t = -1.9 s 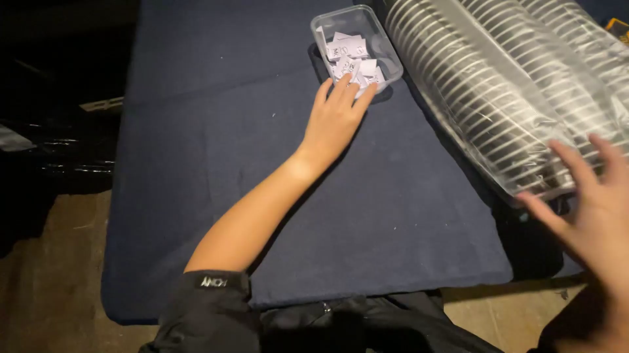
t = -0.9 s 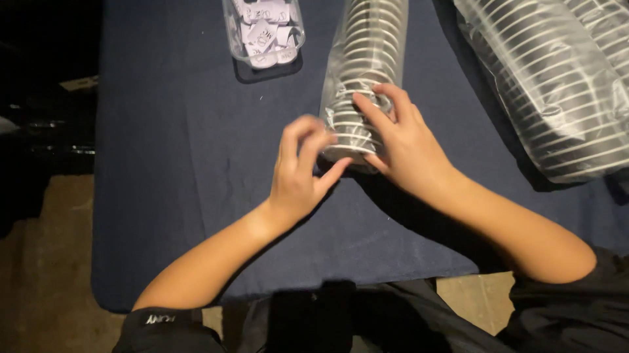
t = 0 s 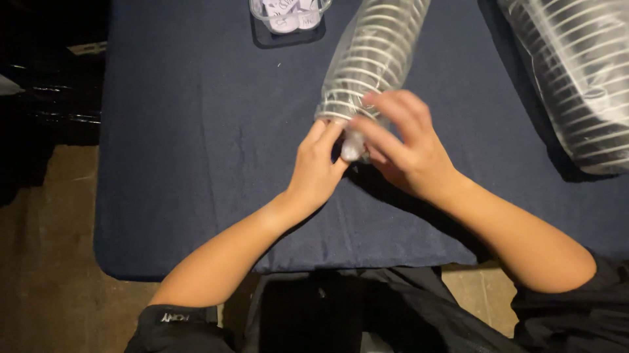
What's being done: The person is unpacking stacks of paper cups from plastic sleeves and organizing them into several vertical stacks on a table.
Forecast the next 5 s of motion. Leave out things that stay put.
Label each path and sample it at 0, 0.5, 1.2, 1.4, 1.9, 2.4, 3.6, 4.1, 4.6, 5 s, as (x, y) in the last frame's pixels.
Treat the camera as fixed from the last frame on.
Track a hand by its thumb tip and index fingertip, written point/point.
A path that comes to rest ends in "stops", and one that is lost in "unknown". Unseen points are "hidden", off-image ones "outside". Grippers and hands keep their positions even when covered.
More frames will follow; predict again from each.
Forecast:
plastic sleeve of paper cups: (374, 57) (379, 61) (384, 57) (384, 59) (387, 59) (382, 58) (380, 60) (382, 47) (384, 41) (387, 33)
left hand: (355, 148)/(354, 118) (359, 157)/(353, 135) (356, 160)/(342, 139) (349, 150)/(345, 137) (363, 174)/(360, 130) (365, 166)/(352, 159) (356, 159)/(354, 154) (330, 146)/(339, 139) (350, 178)/(354, 173) (360, 179)/(360, 175)
right hand: (368, 137)/(352, 118) (353, 163)/(359, 138) (353, 159)/(355, 139) (358, 154)/(359, 137) (372, 144)/(371, 147) (381, 137)/(381, 141) (382, 141)/(372, 150) (435, 97)/(429, 100) (362, 220)/(374, 175) (375, 175)/(370, 172)

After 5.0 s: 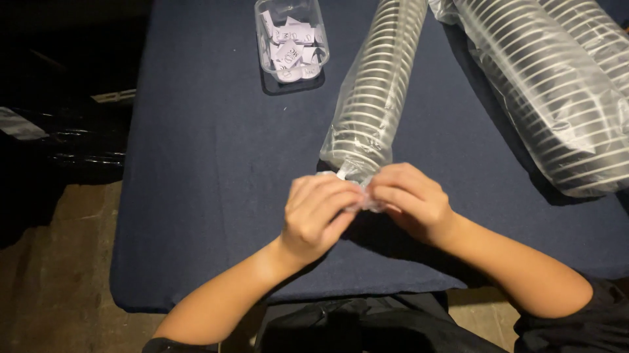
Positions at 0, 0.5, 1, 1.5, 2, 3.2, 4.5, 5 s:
plastic sleeve of paper cups: (376, 78) (377, 73) (378, 76) (379, 76) (375, 85) (366, 109) (368, 106) (368, 101)
left hand: (360, 202)/(360, 198) (357, 209)/(364, 194) (334, 182)/(339, 190) (327, 192)/(341, 184) (336, 182)/(348, 177) (336, 179)/(343, 185) (346, 200)/(352, 190) (341, 187)/(342, 195)
right hand: (374, 198)/(370, 196) (374, 217)/(370, 213) (345, 264)/(364, 251) (351, 235)/(368, 201) (358, 213)/(346, 182) (352, 248)/(356, 200) (369, 210)/(380, 207) (348, 230)/(363, 215)

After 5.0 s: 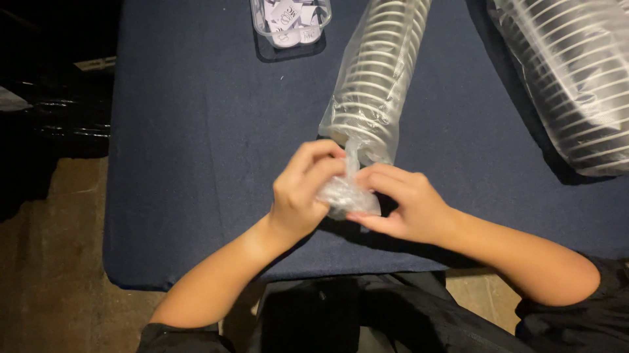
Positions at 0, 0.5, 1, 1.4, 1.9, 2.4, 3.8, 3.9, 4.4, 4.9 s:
plastic sleeve of paper cups: (376, 71) (377, 72) (382, 69) (384, 69) (388, 70) (377, 72) (394, 41) (392, 38) (394, 26) (394, 39)
left hand: (343, 166)/(344, 175) (373, 205)/(386, 210) (354, 188)/(360, 178) (357, 198)/(367, 181) (357, 192)/(361, 178) (363, 201)/(351, 192) (354, 180)/(351, 177) (353, 179)/(351, 168) (339, 163)/(355, 150) (356, 178)/(343, 175)
right hand: (349, 212)/(366, 196) (367, 192)/(361, 180) (372, 185)/(378, 183) (375, 183)/(384, 186) (393, 161)/(387, 159) (356, 207)/(360, 196) (366, 173)/(357, 167) (375, 166)/(362, 164) (370, 182)/(368, 158) (357, 198)/(356, 160)

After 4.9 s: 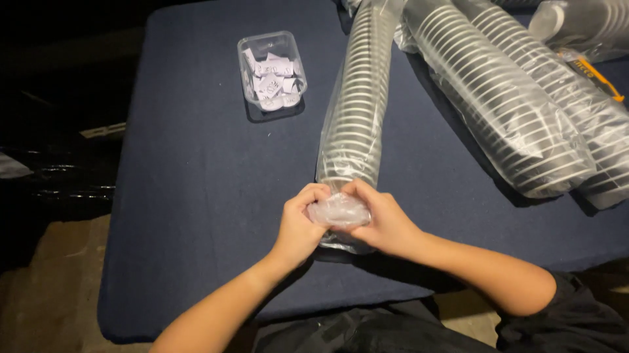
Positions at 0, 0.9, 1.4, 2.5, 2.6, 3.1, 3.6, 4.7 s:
plastic sleeve of paper cups: (359, 100) (366, 122) (357, 124) (346, 121) (347, 122) (345, 130) (351, 138) (335, 131)
left hand: (341, 214)/(328, 212) (331, 208)/(318, 208) (324, 198)/(340, 180) (304, 197)/(323, 171) (304, 193)/(321, 171) (320, 194)/(316, 169) (323, 201)/(326, 160) (319, 201)/(321, 201)
right hand: (343, 232)/(339, 198) (389, 193)/(368, 178) (367, 175)/(353, 180) (365, 188)/(349, 167) (368, 186)/(350, 166) (361, 212)/(347, 172) (393, 170)/(376, 146) (334, 183)/(303, 174)

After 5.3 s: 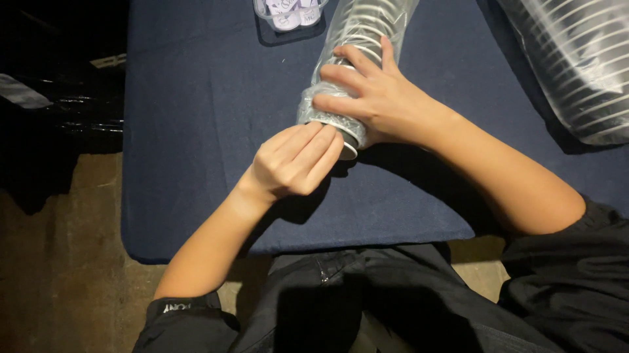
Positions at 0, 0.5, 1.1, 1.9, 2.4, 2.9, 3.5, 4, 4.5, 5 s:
plastic sleeve of paper cups: (359, 51) (388, 29) (385, 40) (400, 26) (402, 29) (393, 33) (398, 41) (391, 44) (403, 29) (403, 29)
black paper cup: (344, 145) (294, 102) (265, 65) (267, 89) stops
black paper cup: hidden hidden (360, 115) (363, 120) (357, 132) (246, 36) (256, 53) stops
black paper cup: hidden hidden hidden hidden hidden (364, 111) (372, 123) (365, 155) (296, 134) (307, 136)
black paper cup: hidden hidden hidden hidden hidden hidden hidden (363, 141) (322, 130) (328, 134)
left hand: (340, 136)/(336, 139) (244, 110)/(241, 101) (230, 44)/(243, 35) (350, 100)/(353, 103) (329, 167)/(330, 170) (200, 26)/(210, 7) (354, 95)/(355, 110) (361, 142)/(359, 144) (280, 94)/(278, 94) (295, 94)/(301, 97)
right hand: (356, 124)/(320, 101) (383, 92)/(349, 82) (397, 90)/(355, 85) (372, 92)/(343, 85) (381, 79)/(367, 67) (397, 81)/(359, 73) (378, 90)/(356, 76) (365, 104)/(356, 82) (387, 158)/(354, 66) (337, 168)/(341, 94)

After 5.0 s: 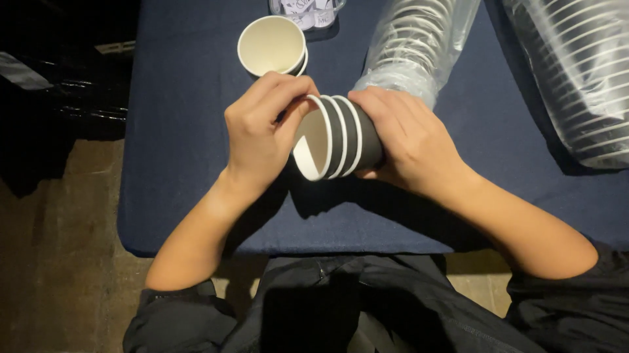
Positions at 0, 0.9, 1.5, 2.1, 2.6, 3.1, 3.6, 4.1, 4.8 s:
black paper cup: (314, 137) (264, 37) stops
black paper cup: (337, 136) (363, 93) (344, 87) (352, 72) (360, 76) (344, 46) (406, 65) (267, 13) (257, 28)
black paper cup: (365, 137) (388, 127) (369, 121) (364, 128) (365, 124) (342, 109) (373, 165) (333, 155) (304, 118)
left hand: (307, 95)/(313, 98) outside (350, 133)/(335, 128) (346, 72)/(345, 79) (344, 74)/(345, 84) (369, 143)/(337, 78) (382, 204)/(360, 150) (360, 201)/(306, 117) (346, 160)/(309, 114)
right hand: (343, 171)/(353, 98) (361, 151)/(383, 63) (342, 150)/(349, 73) (347, 132)/(340, 114) (346, 141)/(347, 99) (364, 117)/(391, 13) (464, 34)/(451, 13) outside (343, 54)/(324, 36)

